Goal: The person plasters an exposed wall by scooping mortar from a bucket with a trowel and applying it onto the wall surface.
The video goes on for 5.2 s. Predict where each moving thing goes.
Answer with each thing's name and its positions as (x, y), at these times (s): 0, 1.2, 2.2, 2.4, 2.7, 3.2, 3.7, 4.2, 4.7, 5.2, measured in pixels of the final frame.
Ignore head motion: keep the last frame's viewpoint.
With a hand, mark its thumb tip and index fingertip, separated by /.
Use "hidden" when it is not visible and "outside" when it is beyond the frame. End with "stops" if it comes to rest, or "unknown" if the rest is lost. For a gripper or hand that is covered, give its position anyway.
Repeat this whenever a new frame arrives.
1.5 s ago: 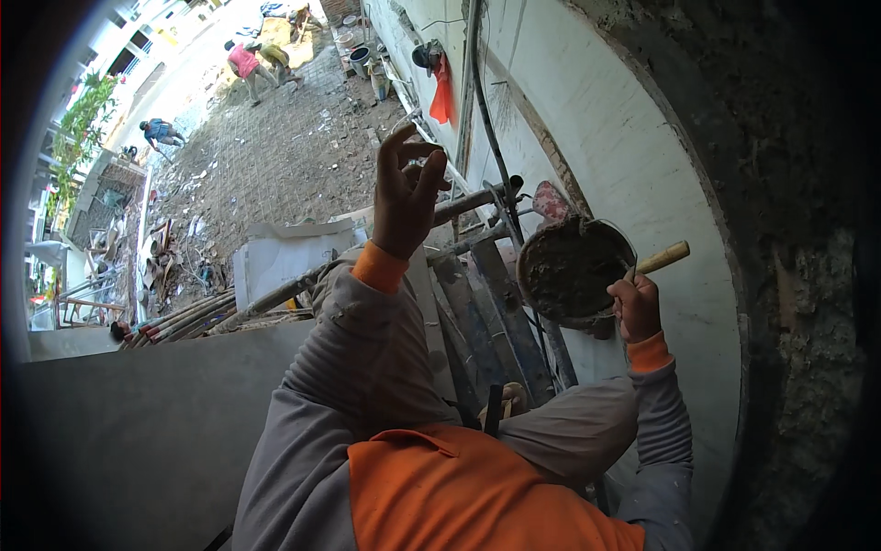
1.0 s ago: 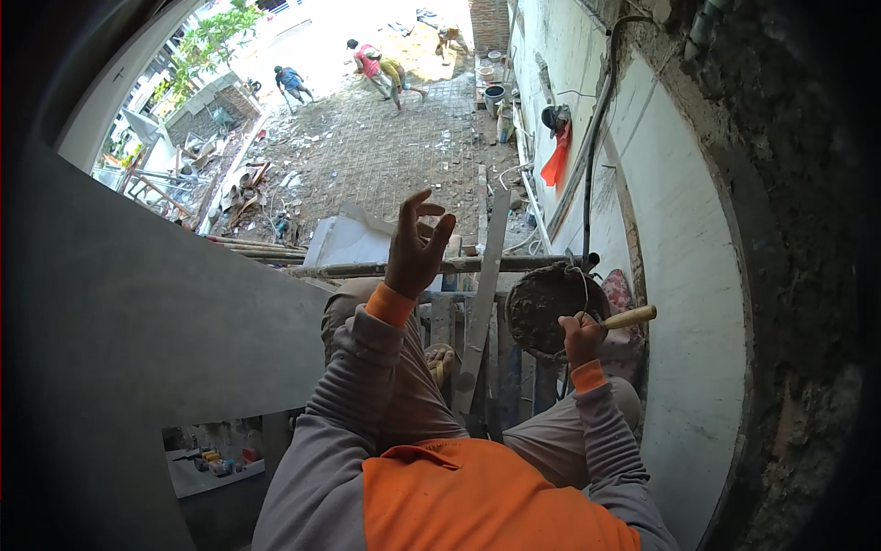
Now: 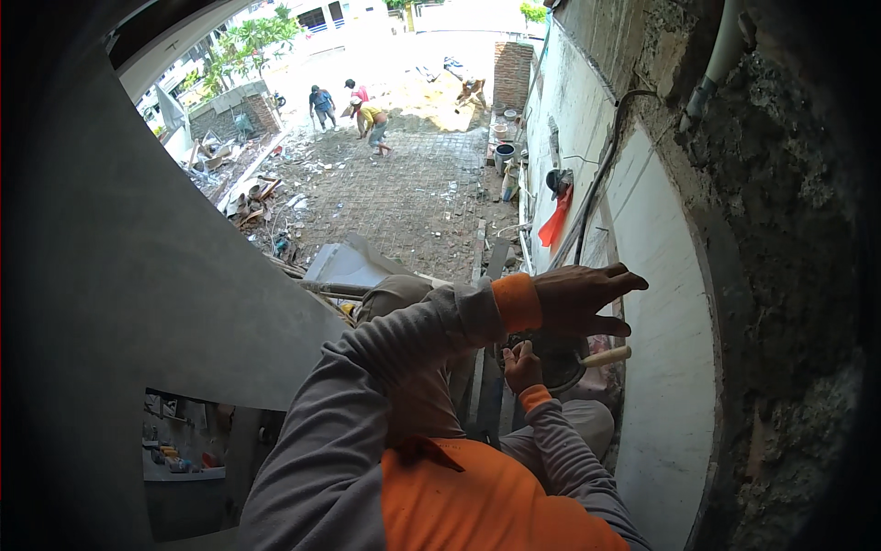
trowel with wooden handle: (582, 362) (554, 353) (583, 343) (557, 353) (574, 356) (566, 365) (601, 346) (569, 351) (556, 374) (579, 365)
left hand: (623, 330)/(641, 280) (585, 308)/(609, 269) (566, 251)/(576, 212) (575, 259)/(587, 219) (567, 262)/(582, 224) (570, 264)/(584, 224) (567, 266)/(582, 225) (577, 267)/(592, 225) (574, 271)/(589, 229) (565, 266)/(580, 227)
right hand: (508, 346)/(517, 346) (568, 365)/(574, 368) (605, 358)/(609, 352) (574, 364)/(577, 364) (583, 371)/(591, 364) (578, 381)/(590, 379) (608, 367)/(617, 358) (574, 375)/(580, 371) (574, 394)/(585, 388) (593, 377)/(602, 377)

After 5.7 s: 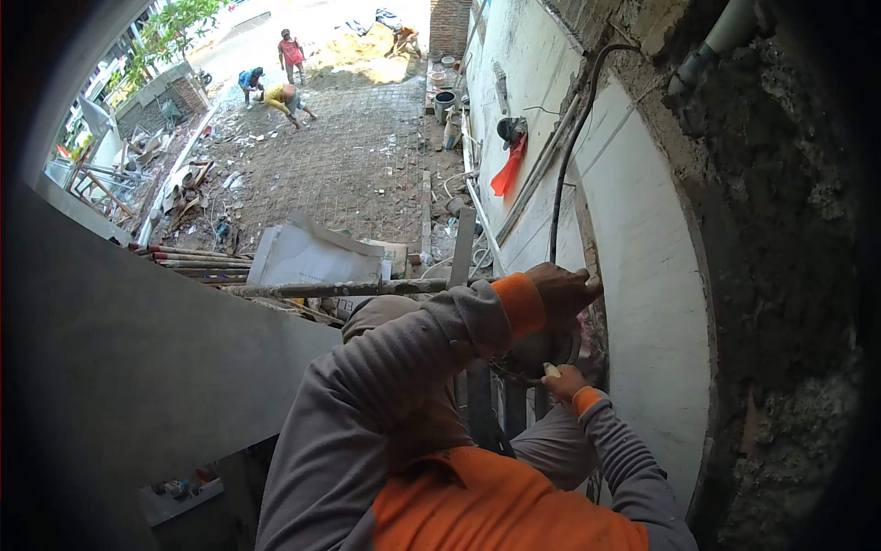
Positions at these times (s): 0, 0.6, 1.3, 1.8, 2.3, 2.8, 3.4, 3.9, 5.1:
trowel with wooden handle: (542, 369) (542, 363) (613, 328) (809, 166) (817, 184) hidden hidden hidden (546, 329)
left hand: (577, 323)/(594, 283) (576, 267)/(583, 223) (550, 200)/(554, 170) (556, 206)/(559, 176) (580, 237)/(586, 201) (589, 247)/(599, 209) (591, 251)/(601, 213) (591, 262)/(603, 223) (581, 242)/(584, 201)
right hand: (545, 376)/(552, 379) (549, 395)/(559, 392) (639, 364)/(653, 348) (837, 207)/(839, 212) (818, 220)/(830, 211) unknown

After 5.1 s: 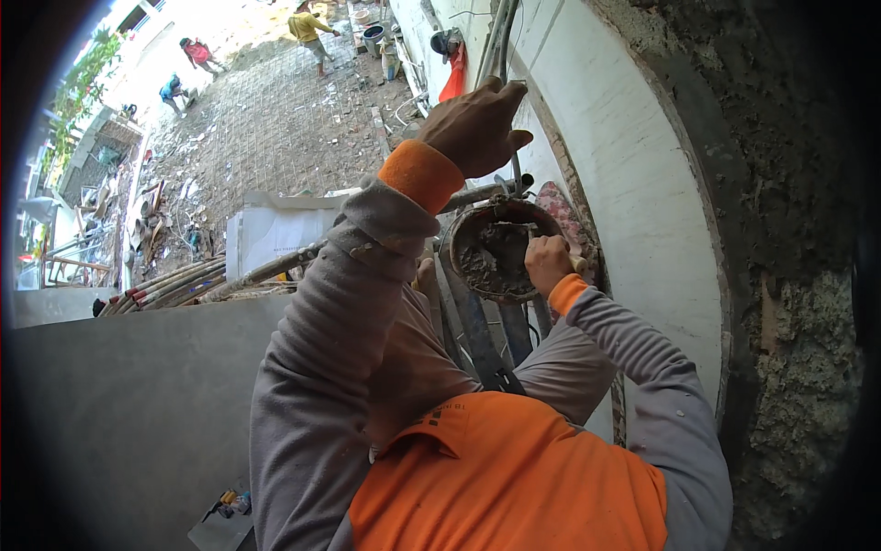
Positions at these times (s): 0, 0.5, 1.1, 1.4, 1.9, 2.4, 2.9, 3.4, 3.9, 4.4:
trowel with wooden handle: (524, 237) (541, 259) (524, 280) (541, 277) (560, 272) outside hidden hidden hidden hidden
left hand: (531, 133)/(522, 86) (531, 131)/(525, 83) (530, 135)/(522, 86) (532, 130)/(527, 84) (509, 115)/(503, 72) (475, 84)/(460, 54) (502, 94)/(491, 59) (519, 113)/(509, 75) (529, 112)/(520, 75) (536, 124)/(529, 82)
right hand: (542, 251)/(548, 246) (566, 263)/(569, 255) (539, 304)/(544, 299) (561, 308)/(567, 291) (589, 298)/(601, 281) (745, 19)/(741, 19) unknown

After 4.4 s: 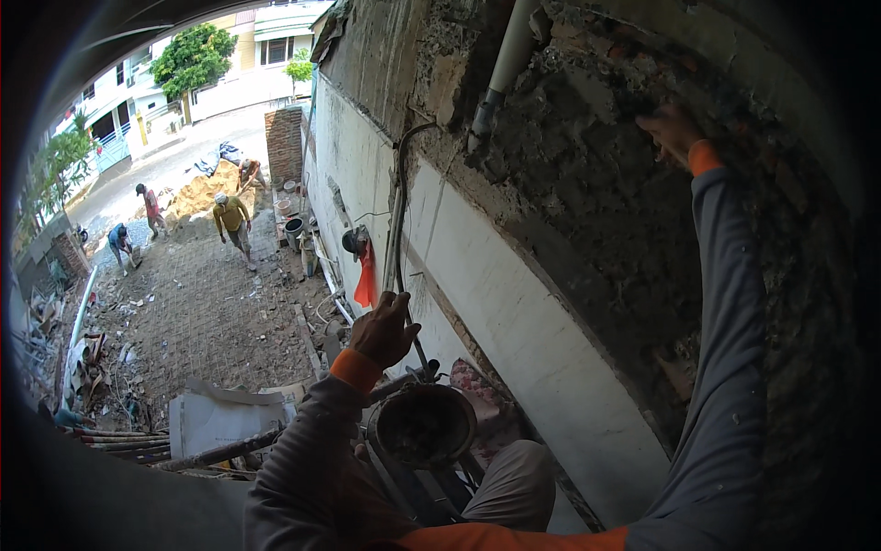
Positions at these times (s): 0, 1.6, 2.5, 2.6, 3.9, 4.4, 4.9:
trowel with wooden handle: (613, 105) (447, 425) (451, 438) (454, 438) (542, 340) (740, 148) (742, 162)
left hand: (418, 326)/(408, 294) (406, 335)/(395, 304) (400, 311)/(385, 277) (399, 311)/(386, 279) (379, 299)/(364, 270) (398, 308)/(387, 279) (415, 319)/(406, 286)
right hand: (647, 111)/(661, 113) (466, 416)/(471, 411) (466, 448)/(469, 442) (466, 450)/(469, 443) (597, 362)/(602, 339) (754, 176)/(756, 177) (763, 191)/(766, 172)

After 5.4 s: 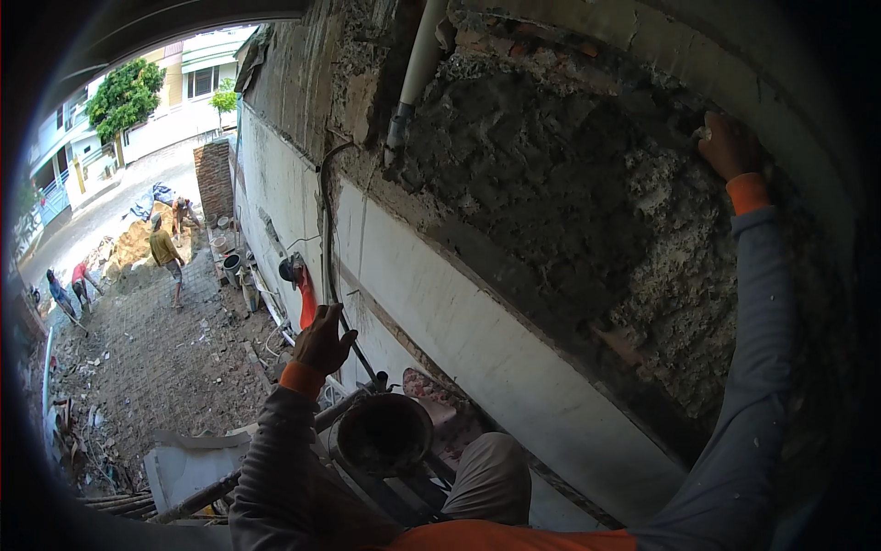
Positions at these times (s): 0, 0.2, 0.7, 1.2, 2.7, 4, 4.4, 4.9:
trowel with wooden handle: (670, 121) (639, 108) (602, 113) (641, 123) (611, 123) (456, 398) (427, 441) (410, 443)
left hand: (354, 331)/(341, 302) (356, 334)/(343, 304) (357, 337)/(344, 307) (363, 338)/(350, 308) (359, 340)/(346, 310) (354, 346)/(340, 320) (352, 354)/(338, 327) (351, 357)/(338, 327)
right hand: (708, 136)/(712, 118) (674, 121)/(684, 120) (620, 124)/(630, 115) (672, 132)/(679, 123) (643, 133)/(652, 127) (485, 388)/(495, 377) (451, 439)/(451, 429) (430, 439)/(428, 434)

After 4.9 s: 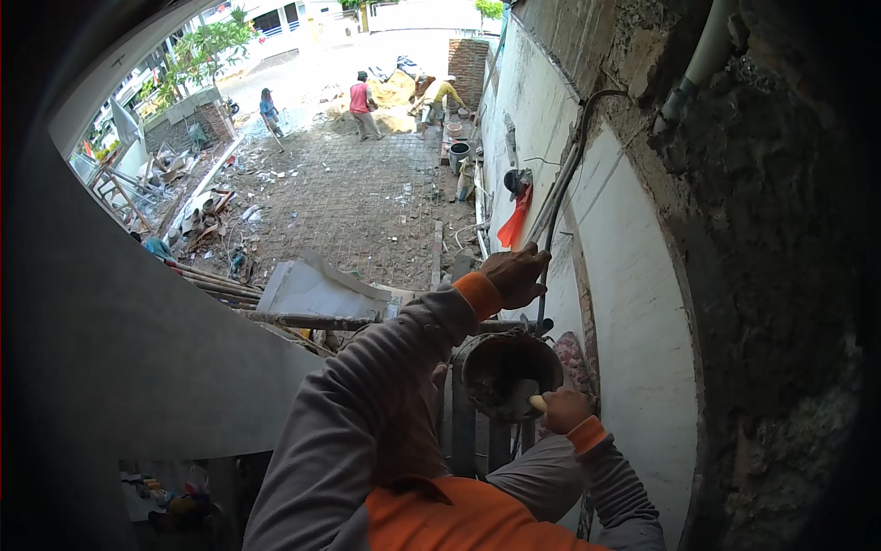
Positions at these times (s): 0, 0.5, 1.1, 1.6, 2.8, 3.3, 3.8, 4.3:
trowel with wooden handle: (527, 399) (523, 383) (519, 380) (518, 382) (516, 390) (518, 391) (542, 386) (523, 387)
right hand: (546, 408)/(548, 402) (537, 373)/(552, 364) (516, 365)/(526, 367) (515, 371)/(522, 376) (529, 384)/(534, 385) (538, 386)/(544, 384) (557, 394)/(562, 392) (534, 401)/(539, 398)

